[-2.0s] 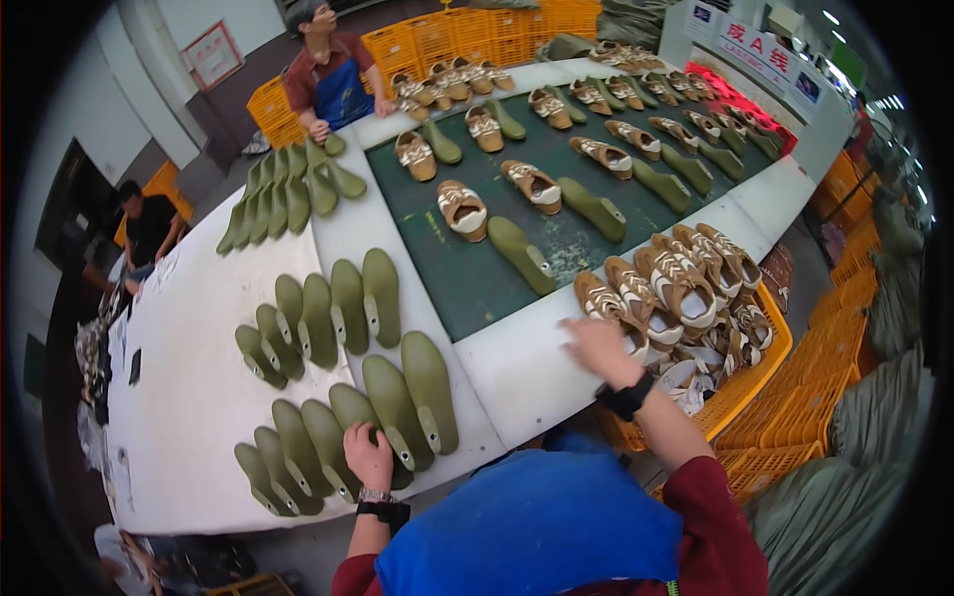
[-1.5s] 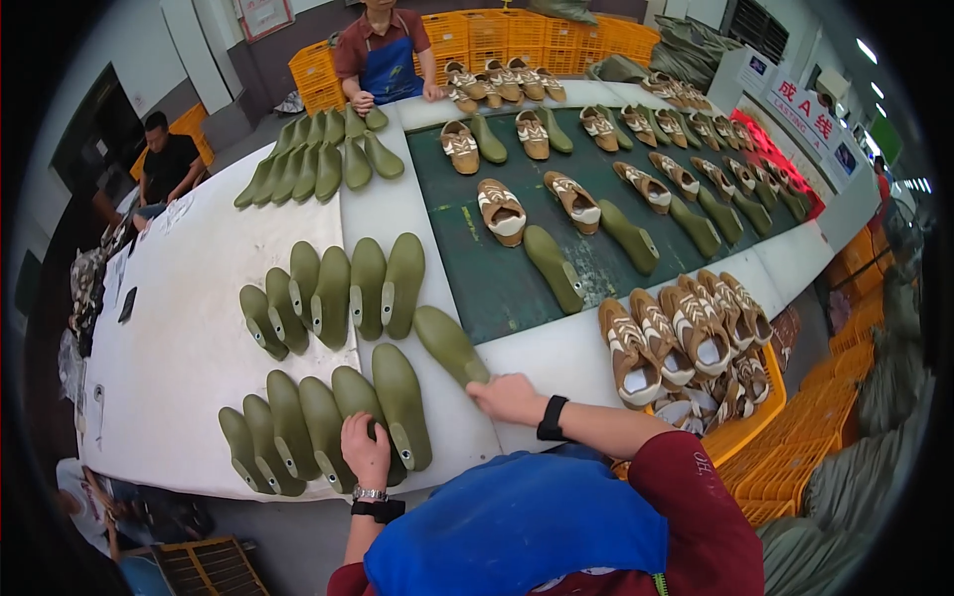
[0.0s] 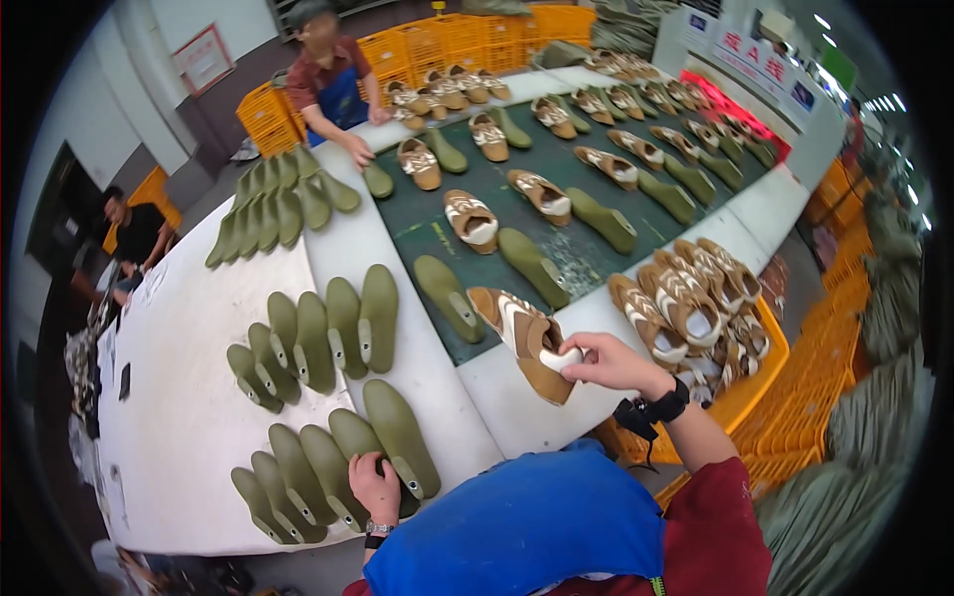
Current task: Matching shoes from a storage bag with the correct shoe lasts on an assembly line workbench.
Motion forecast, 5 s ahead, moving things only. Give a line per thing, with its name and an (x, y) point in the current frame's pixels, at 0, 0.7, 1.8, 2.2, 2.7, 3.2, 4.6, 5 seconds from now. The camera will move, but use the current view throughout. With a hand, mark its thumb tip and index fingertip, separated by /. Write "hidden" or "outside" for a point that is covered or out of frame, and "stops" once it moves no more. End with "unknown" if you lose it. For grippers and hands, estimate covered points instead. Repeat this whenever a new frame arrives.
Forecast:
brown and white sneaker: (525, 340) (403, 250) (402, 245) (402, 245) (402, 245) (402, 245) hidden hidden
left hand: (381, 464)/(377, 458) (387, 473)/(380, 466) (533, 457)/(539, 431) (619, 468)/(633, 445) (652, 467)/(653, 443) (683, 467)/(672, 448) (851, 287)/(854, 283) (879, 224)/(879, 222)
right hand: (563, 371)/(560, 357) (409, 269)/(410, 262) (636, 533)/(635, 530) (691, 499)/(689, 494) (837, 307)/(834, 301) (857, 218)/(854, 216) (851, 364)/(849, 363) (899, 303)/(899, 303)

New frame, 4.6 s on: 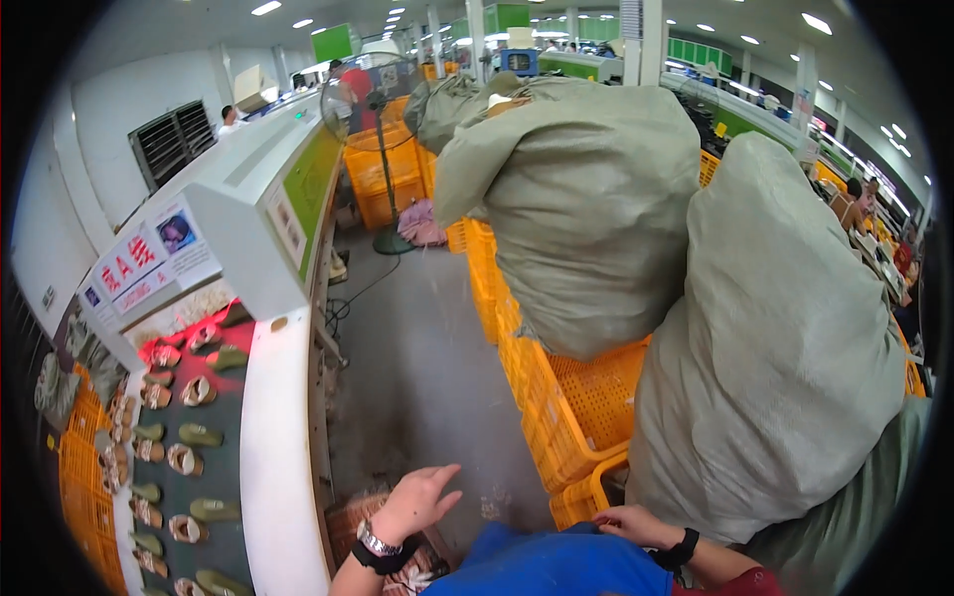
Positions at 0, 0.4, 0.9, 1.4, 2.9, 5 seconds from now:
bunch of brown and white sneakers: hidden hidden (481, 97) (497, 102) (479, 59) (425, 157)
left hand: (458, 495)/(456, 468) (397, 219)/(398, 206) (524, 222)/(541, 221) (494, 106)/(507, 101) (479, 64)/(489, 62) (408, 161)/(424, 161)
right hand: (600, 528)/(594, 518) (589, 328)/(586, 320) (528, 144)/(530, 128) (580, 173)/(593, 152) (511, 59)/(534, 60) (537, 149)/(552, 165)

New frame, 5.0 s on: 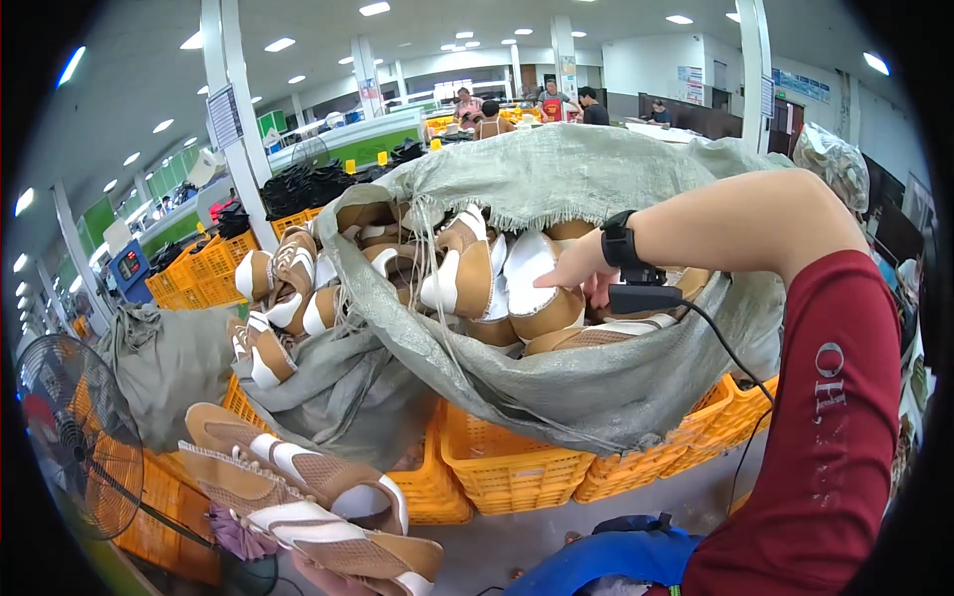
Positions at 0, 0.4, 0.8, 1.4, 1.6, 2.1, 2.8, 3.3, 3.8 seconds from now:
bunch of brown and white sneakers: (310, 499) (352, 453) (422, 398) (327, 455) (350, 459) (410, 496) hidden hidden (778, 428)
left hand: (290, 534)/(290, 501) (352, 490)/(343, 452) (399, 478)/(389, 428) (298, 491)/(319, 455) (335, 509)/(324, 475) unknown
right hand: (532, 291)/(566, 293) (620, 163)/(619, 97) (476, 483)/(437, 442) (696, 304)/(670, 263) (668, 153)/(658, 154) (363, 351)/(341, 283) (613, 327)/(583, 299) (767, 413)/(777, 338) (818, 495)/(814, 456)

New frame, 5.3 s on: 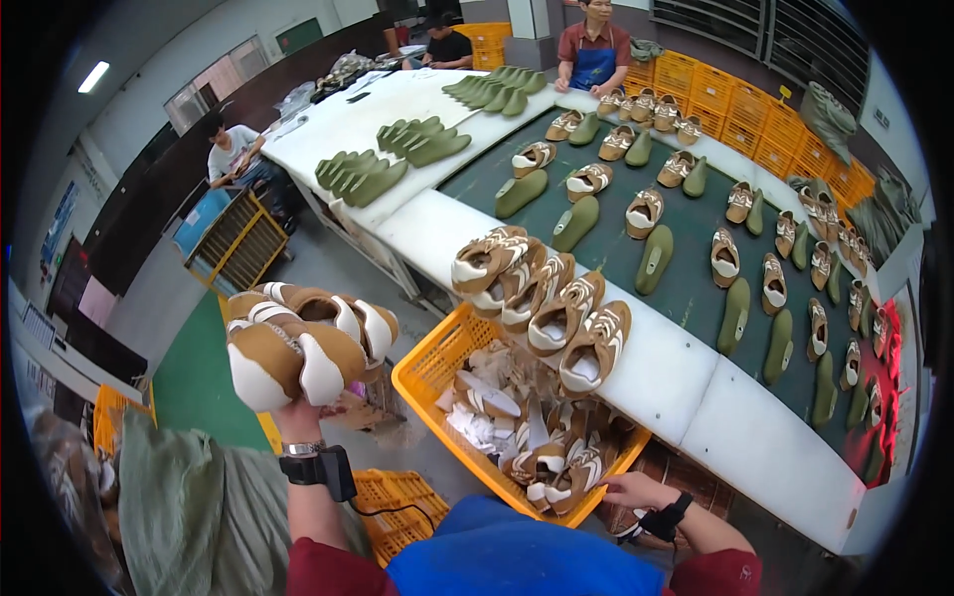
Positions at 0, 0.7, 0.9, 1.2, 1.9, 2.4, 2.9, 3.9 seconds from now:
green shoe last: (377, 183) (377, 183) (377, 183) (377, 183) (377, 183) (377, 183) (377, 183) (431, 180)
green shoe last: (361, 179) (361, 179) (361, 179) (361, 179) (361, 179) (361, 179) (361, 179) (397, 177)
bunch of brown and white sneakers: (309, 340) (288, 239) (293, 206) (358, 123) (483, 112) (484, 122) (479, 115) (479, 115)
left hand: (268, 355)/(279, 332) (259, 239)/(274, 230) (266, 204)/(279, 197) (343, 119)/(344, 113) (468, 107)/(470, 107) (454, 125)/(463, 109) (372, 172)/(384, 157) (385, 204)/(394, 197)
right hand: (604, 501)/(597, 487) (513, 463)/(514, 458) (507, 467)/(510, 465) (480, 419)/(485, 420) (399, 279)/(399, 289) (407, 269)/(418, 275) (406, 245)/(413, 240) (415, 205)/(423, 199)

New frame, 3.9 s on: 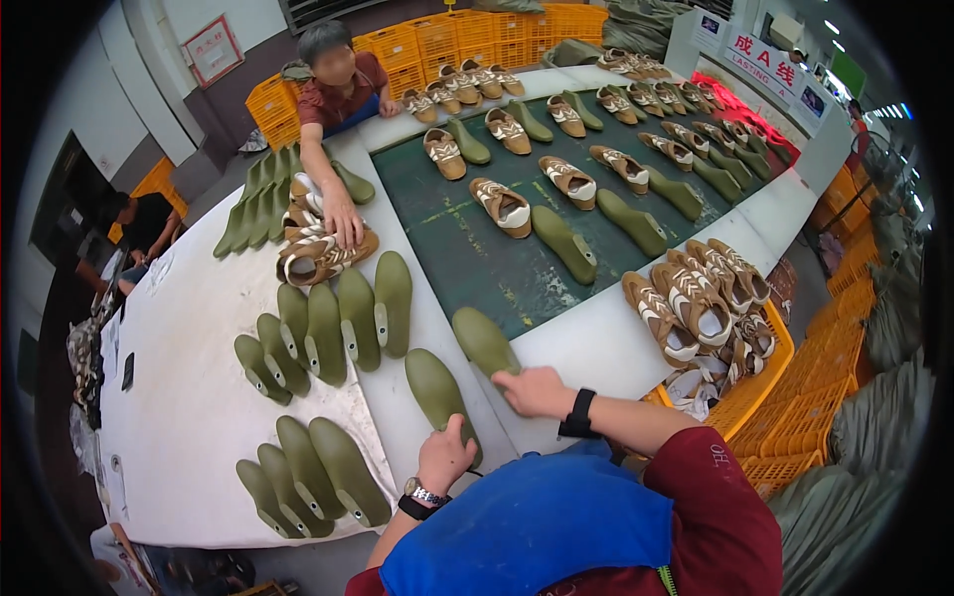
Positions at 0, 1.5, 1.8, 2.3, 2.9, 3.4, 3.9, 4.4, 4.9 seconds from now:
green shoe last: (486, 346) (511, 273) stops
green shoe last: (440, 399) (488, 411) (488, 411) (444, 384) (445, 385) (451, 381) (513, 362) (524, 363) (536, 359)
green shoe last: (307, 465) (307, 465) (307, 465) (307, 465) (307, 465) (307, 465) (307, 465) (296, 442) (310, 455)
green shoe last: (392, 301) (392, 301) (392, 301) (392, 301) (392, 301) (391, 304) (437, 353) (508, 382) (508, 382)
green shoe last: (358, 317) (358, 317) (358, 317) (358, 317) (358, 317) (352, 301) (396, 353) (455, 397) (455, 397)
brown and white sneaker: (659, 316) (568, 366) (540, 376) (461, 261) (444, 229) stops
left hand: (472, 441)/(460, 423) (509, 320)/(487, 290) (461, 325)/(468, 331) (472, 408)/(459, 391) (478, 413)/(467, 398) (392, 316)/(361, 307) (441, 379)/(420, 390) (352, 470)/(316, 457) (352, 484)/(322, 478)
right hand: (508, 392)/(498, 375) (637, 357)/(620, 373) (623, 373)/(591, 375) (482, 281)/(473, 263) (444, 303)/(433, 287) (478, 417)/(465, 396) (517, 403)/(510, 377) (515, 407)/(515, 374) (509, 406)/(511, 375)

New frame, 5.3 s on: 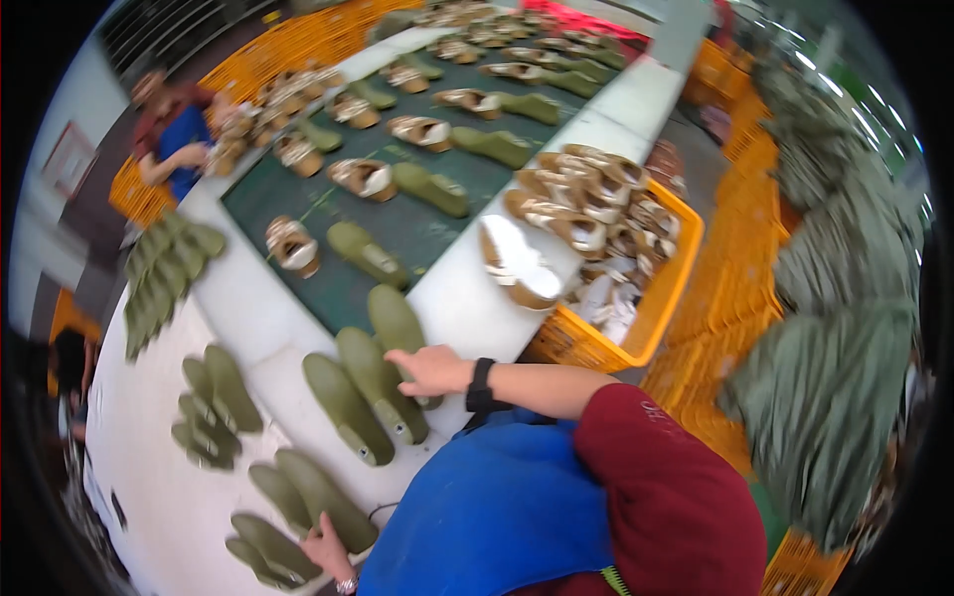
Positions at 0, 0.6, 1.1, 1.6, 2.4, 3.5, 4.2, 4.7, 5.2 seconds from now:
green shoe last: (400, 334) (413, 336) (427, 315) (428, 308) (423, 317) (428, 312) (439, 316) (452, 316) (452, 316)
green shoe last: (326, 498) (338, 420) (353, 401) stops
green shoe last: (283, 496) (294, 431) (310, 411) stops
green shoe last: (273, 545) (273, 545) (281, 548) (328, 482) (316, 453) stops
green shoe last: (256, 562) (256, 562) (256, 555) (286, 481) stops
green shoe last: (232, 387) (232, 387) (232, 387) (232, 387) (235, 388) (261, 311) stops
green shoe last: (203, 386) (203, 386) (203, 386) (203, 386) (203, 387) (233, 317) stops
green shoe last: (207, 423) (207, 423) (207, 423) (207, 423) (207, 423) (221, 420) (240, 358) stops
green shoe last: (200, 444) (200, 444) (200, 444) (200, 444) (200, 444) (195, 439) (213, 374) (220, 385) (220, 385)
left hand: (324, 516)/(323, 528) (359, 431)/(347, 446) (289, 566)/(271, 572) (337, 506)/(328, 511) (259, 410)/(231, 404) (216, 427)/(207, 440) (240, 369)/(221, 365) unknown
right hand: (406, 390)/(393, 357) (431, 371)/(419, 339) (421, 379)/(410, 347) (432, 369)/(424, 336) (451, 358)/(445, 327) (447, 365)/(444, 336) (447, 361)/(444, 326) (538, 292)/(541, 266) (549, 276)/(538, 259)

